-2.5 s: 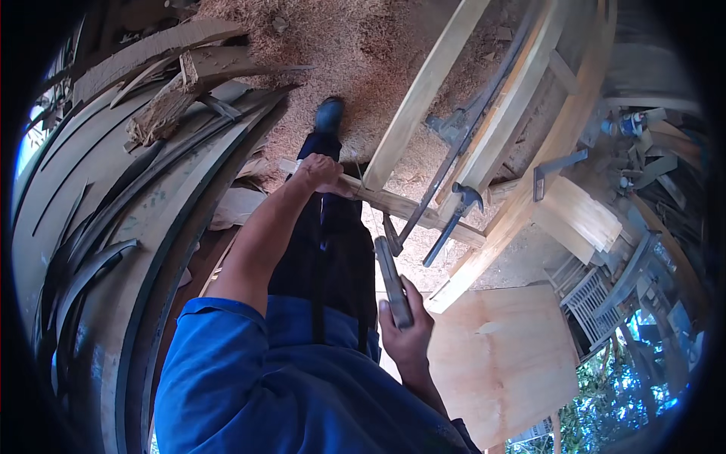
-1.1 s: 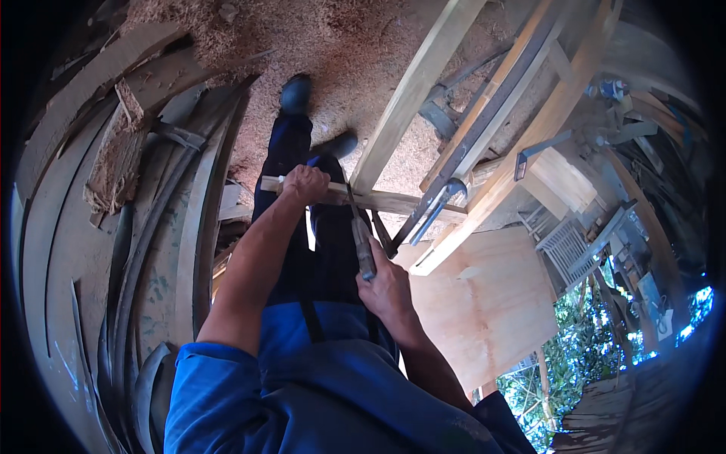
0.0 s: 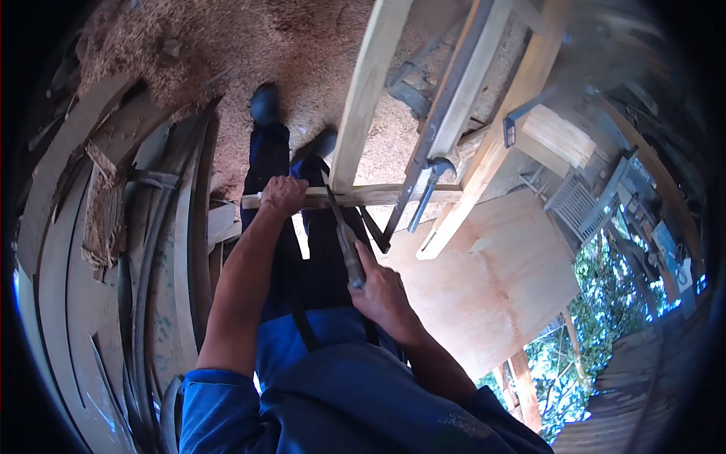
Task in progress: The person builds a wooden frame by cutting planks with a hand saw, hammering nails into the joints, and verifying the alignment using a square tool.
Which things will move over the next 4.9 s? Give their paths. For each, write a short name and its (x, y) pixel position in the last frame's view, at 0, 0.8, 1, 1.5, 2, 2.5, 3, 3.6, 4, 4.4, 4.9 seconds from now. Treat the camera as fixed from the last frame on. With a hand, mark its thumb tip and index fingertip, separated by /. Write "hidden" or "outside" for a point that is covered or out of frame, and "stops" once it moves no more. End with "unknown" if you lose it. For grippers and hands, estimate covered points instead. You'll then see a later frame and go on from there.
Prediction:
hand saw with grey handle: (345, 236) (386, 247) (386, 244) (379, 230) (382, 237) (380, 230) (373, 209) (369, 212) (364, 203) (366, 208) (378, 232)
left hand: (302, 191)/(297, 187) (346, 97)/(341, 97) (374, 83)/(358, 86) (374, 84)/(359, 88) (370, 82)/(356, 86) (376, 87)/(359, 90) (378, 83)/(362, 85) (380, 88)/(363, 90) (378, 84)/(365, 88) (379, 85)/(364, 87) (383, 97)/(368, 100)
right hand: (355, 280)/(364, 237) (388, 290)/(384, 278) (387, 284)/(381, 278) (379, 255)/(381, 259) (383, 264)/(386, 269) (380, 256)/(383, 260) (373, 232)/(374, 235) (367, 241)/(369, 236) (365, 224)/(369, 227) (364, 227)/(367, 230) (379, 257)/(380, 257)

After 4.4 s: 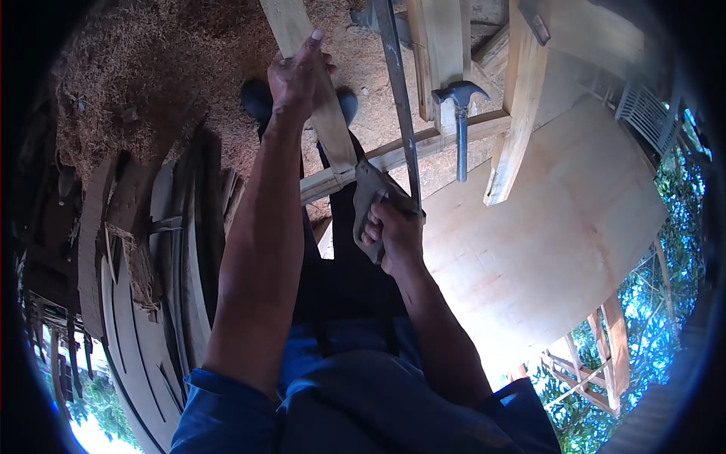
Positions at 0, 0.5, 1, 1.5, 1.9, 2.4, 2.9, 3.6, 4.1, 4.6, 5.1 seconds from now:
hand saw with grey handle: (369, 182) (388, 208) (387, 217) (370, 180) (385, 219) (428, 302) (433, 236) (396, 232) (360, 198) (357, 200) (367, 194)
left hand: (315, 35)/(310, 45) (331, 45)/(324, 55) (322, 36)/(317, 46) (325, 37)/(321, 47) (328, 37)/(320, 46) (328, 23)/(324, 34) (319, 170)/(308, 164) (355, 192)/(327, 177) (347, 191)/(319, 176) (338, 186)/(317, 173) (350, 190)/(322, 174)
right hand: (373, 206)/(377, 208) (397, 241)/(397, 240) (398, 256)/(401, 262) (372, 200)/(377, 205) (400, 245)/(404, 246) (457, 359)/(464, 335) (446, 323)/(462, 281) (414, 306)/(405, 261) (378, 266)/(373, 225) (377, 259)/(375, 220) (392, 253)/(381, 210)

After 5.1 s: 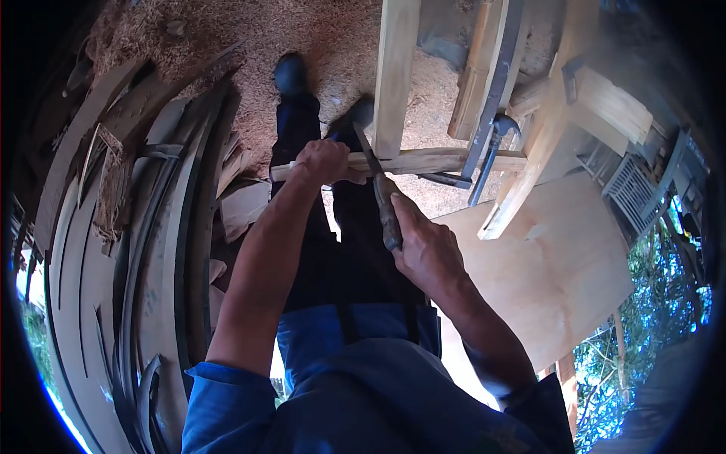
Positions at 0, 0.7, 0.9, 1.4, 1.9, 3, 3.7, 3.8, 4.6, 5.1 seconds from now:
hand saw with grey handle: (381, 187) (387, 205) (385, 173) (589, 142) (548, 64) (556, 56) stops
claw hammer: (491, 153) (491, 153) (491, 153) (491, 153) (491, 153) (426, 257) (368, 243) (363, 228) (371, 243) (433, 196)
left hand: (362, 181)/(336, 159) (352, 184)/(327, 160) (351, 177)/(330, 157) (365, 150)/(353, 139) (368, 129)/(360, 137) outside outside outside outside (474, 3)/outside
right hand: (399, 247)/(401, 199) (402, 264)/(402, 220) (388, 214)/(389, 181) (526, 188)/(577, 165) (524, 77)/(550, 68) (436, 247)/(424, 246) (385, 227)/(375, 224) (384, 209)/(372, 207) (383, 228)/(370, 227) (427, 184)/(433, 181)

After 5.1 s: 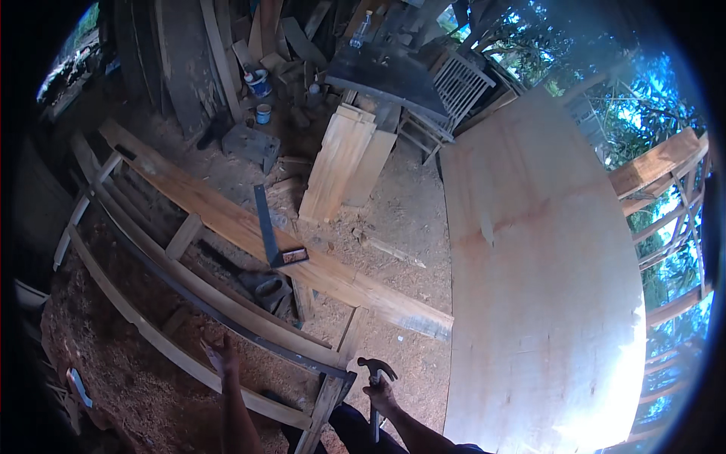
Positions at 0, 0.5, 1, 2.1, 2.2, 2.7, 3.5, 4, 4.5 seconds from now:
claw hammer: (374, 388) (441, 384) hidden (510, 255) (505, 230) (425, 164) (253, 72) (139, 123) (86, 178)
long metal bar clamp: (193, 300) (193, 300) (193, 300) (193, 300) (193, 300) (193, 300) (193, 300) (193, 300) (146, 259)
left hand: (223, 334)/(202, 329) (302, 372)/(291, 365) (385, 385)/(373, 385) (417, 321)/(410, 338) (426, 289)/(419, 306) (376, 278)/(373, 290) (237, 207)/(243, 211) (153, 226)/(152, 240) (153, 249)/(147, 273)
right hand: (363, 389)/(367, 381) (435, 389)/(431, 392) (480, 416)/(478, 416) (505, 268)/(506, 269) (498, 243)/(499, 244) (421, 174)/(417, 173) (263, 86)/(253, 86) (148, 121)/(141, 129) (90, 182)/(89, 188)

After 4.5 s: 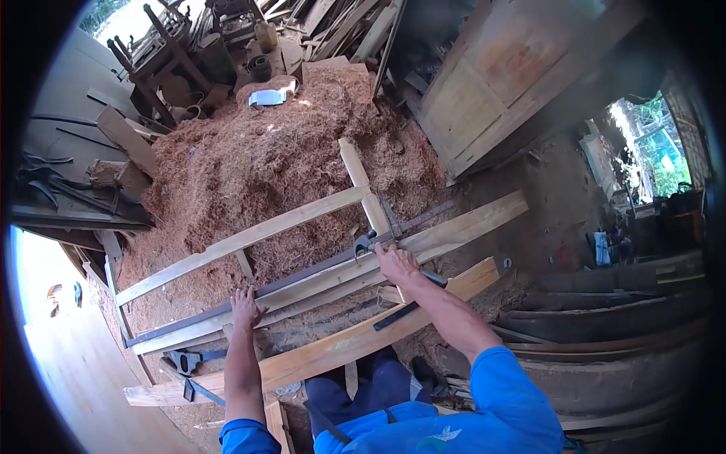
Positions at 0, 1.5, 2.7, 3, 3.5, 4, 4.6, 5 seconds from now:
claw hammer: (388, 254) (406, 238) (426, 189) (425, 212) (371, 190) (304, 257) outside (163, 433)
long metal bar clamp: (284, 281) (233, 242) (274, 209) (220, 208) (124, 200) hidden hidden (131, 411)
left hand: (265, 306)/(250, 285) (238, 239)/(233, 239) (220, 224)/(213, 227) (203, 210)/(194, 211) (119, 178)/(114, 202) unknown
right hand: (385, 255)/(384, 248) (399, 250)/(406, 234) (426, 178)/(425, 182) (417, 202)/(421, 204) (371, 209)/(373, 189) (333, 294)/(320, 271) outside (166, 442)/(159, 429)

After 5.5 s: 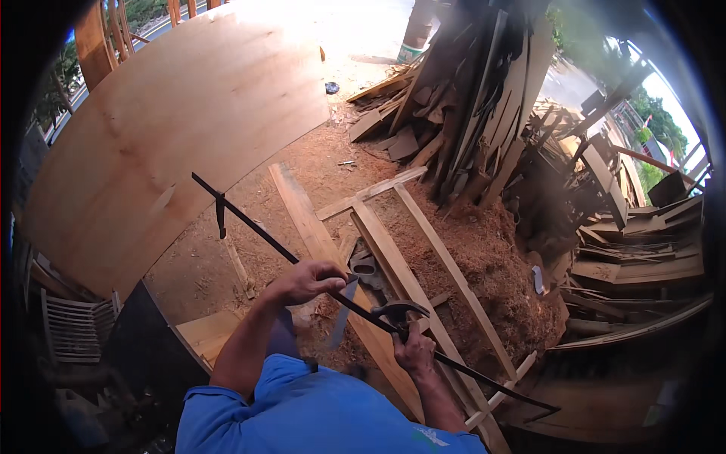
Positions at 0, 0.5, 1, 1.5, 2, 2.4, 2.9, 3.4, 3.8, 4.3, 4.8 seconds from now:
claw hammer: (405, 323) (335, 188) (294, 135) (301, 136) (294, 135) (287, 128) (340, 124) (377, 127) (376, 143) (375, 141) (374, 110)
long metal bar clamp: (357, 309) (286, 189) (310, 82) (349, 40) (397, 20) (416, 47) (470, 157) (474, 240) (468, 252) (458, 244) (446, 236)
left hand: (344, 285)/(346, 280) (293, 190)/(292, 202) (300, 77)/(298, 98) (343, 36)/(333, 52) (394, 15)/(385, 30) (448, 30)/(430, 43) (491, 162)/(473, 162) (484, 252)/(471, 245) (480, 265)/(467, 256) (473, 269)/(466, 263) (475, 273)/(461, 267)
right hand: (394, 335)/(409, 326) (337, 187)/(340, 182) (300, 134)/(307, 128) (300, 131)/(307, 134) (300, 134)/(302, 138) (295, 128)/(293, 133) (344, 121)/(343, 125) (385, 126)/(378, 126) (383, 143)/(376, 141) (380, 143)/(372, 140) (376, 115)/(376, 114)

